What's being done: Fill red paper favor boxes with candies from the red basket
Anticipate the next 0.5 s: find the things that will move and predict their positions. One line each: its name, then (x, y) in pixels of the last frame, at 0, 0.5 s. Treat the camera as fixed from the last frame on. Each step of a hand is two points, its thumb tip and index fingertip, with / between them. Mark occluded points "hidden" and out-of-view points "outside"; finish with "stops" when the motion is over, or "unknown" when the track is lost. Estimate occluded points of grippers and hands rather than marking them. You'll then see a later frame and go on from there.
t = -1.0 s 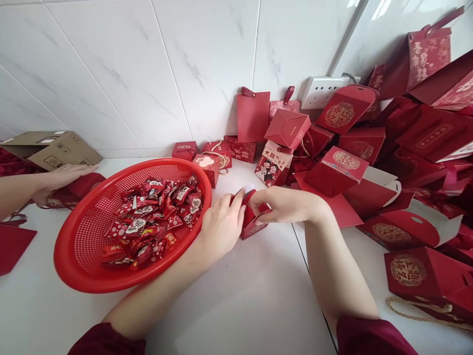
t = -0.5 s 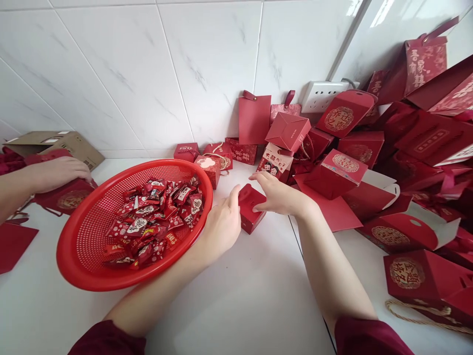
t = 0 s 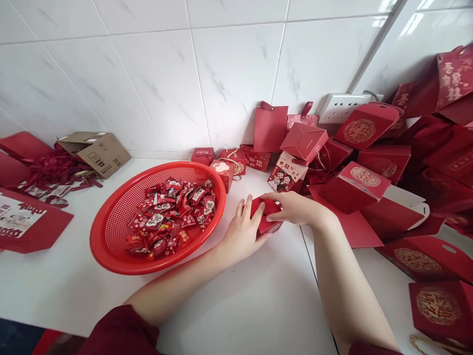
red favor box with gold medallion: (265, 215) (268, 236)
left hand: (270, 234)/(264, 205) (271, 258)/(271, 225)
right hand: (269, 217)/(259, 201) (282, 203)/(278, 194)

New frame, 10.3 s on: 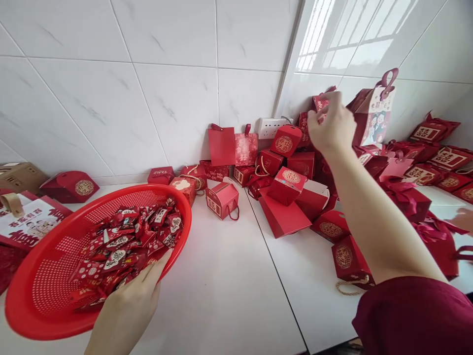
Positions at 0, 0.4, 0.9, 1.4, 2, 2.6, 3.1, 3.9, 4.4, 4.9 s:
red favor box with gold medallion: (287, 184) (287, 184) (272, 189) (256, 183) (199, 170) (204, 175) stops
plain red gift pouch with strap: (222, 145) (222, 145) (222, 145) (222, 145) (222, 145) (220, 146) (224, 137) (230, 213) (242, 236) (243, 237)
red arch-top box with gold medallion: (286, 141) (286, 141) (286, 141) (286, 141) (286, 141) (286, 141) (286, 141) (286, 141) (284, 140) (241, 126)
left hand: (147, 282)/(167, 257) (136, 297)/(163, 278) (226, 289)/(242, 285) (226, 268)/(236, 261) (225, 269)/(236, 259) (225, 270)/(236, 258) (225, 267)/(236, 257) (229, 248)/(226, 219) (233, 250)/(228, 227) (234, 254)/(230, 226)
right hand: (312, 114)/(320, 100) (280, 154)/(280, 154) (268, 195)/(278, 171) (266, 175)/(262, 171) (241, 153)/(235, 151) (230, 146)/(233, 144) (237, 145)/(237, 148) (257, 214)/(262, 216) (287, 142)/(299, 131) (250, 126)/(251, 126)

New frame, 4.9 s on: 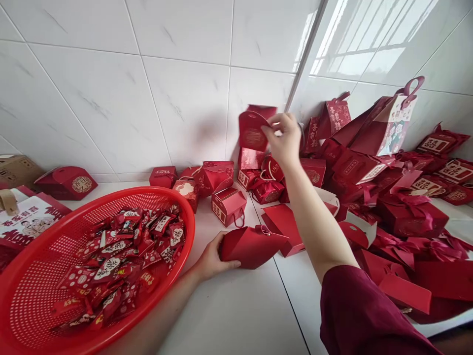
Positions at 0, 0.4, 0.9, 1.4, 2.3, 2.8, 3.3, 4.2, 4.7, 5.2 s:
red arch-top box with gold medallion: (256, 128) (168, 163) (106, 181) stops
red box with rope handle: (272, 167) (272, 167) (269, 153) (201, 148) (183, 163) stops
red floral gift pouch with strap: (251, 158) (251, 158) (251, 158) (251, 158) (251, 158) (251, 158) (243, 153) (360, 153) (420, 178) (389, 196)
right hand: (264, 129)/(265, 128) (245, 155)/(245, 148) (270, 159)/(282, 137) (207, 154)/(221, 129) (280, 167)/(277, 166) (259, 164)/(262, 162) (250, 160)/(251, 159) (388, 162)/(407, 147) outside/(471, 179) (424, 196)/(421, 192)

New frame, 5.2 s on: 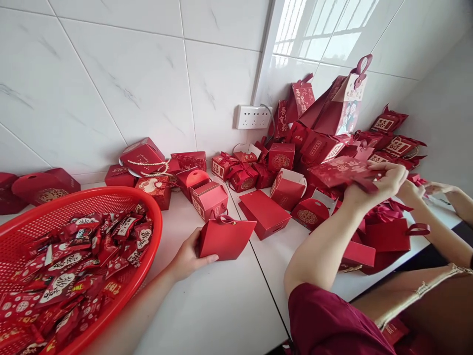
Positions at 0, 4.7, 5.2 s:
red favor box with gold medallion: (7, 192) outside outside
left hand: (217, 255)/(212, 229) (32, 205)/outside (21, 194)/(7, 190)

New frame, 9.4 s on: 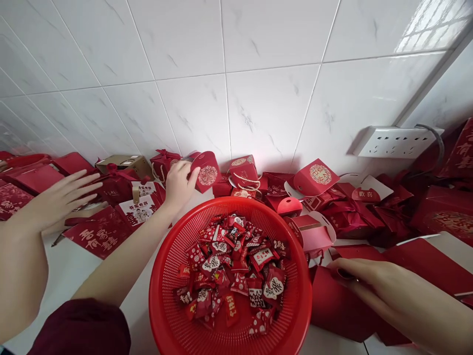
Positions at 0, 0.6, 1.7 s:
red arch-top box with gold medallion: (205, 172) (191, 183) (191, 179)
left hand: (198, 169)/(198, 171) (194, 180)/(189, 177) (195, 178)/(185, 167)
right hand: (349, 272)/(333, 272) (349, 272)/(325, 267) (348, 270)/(326, 266)

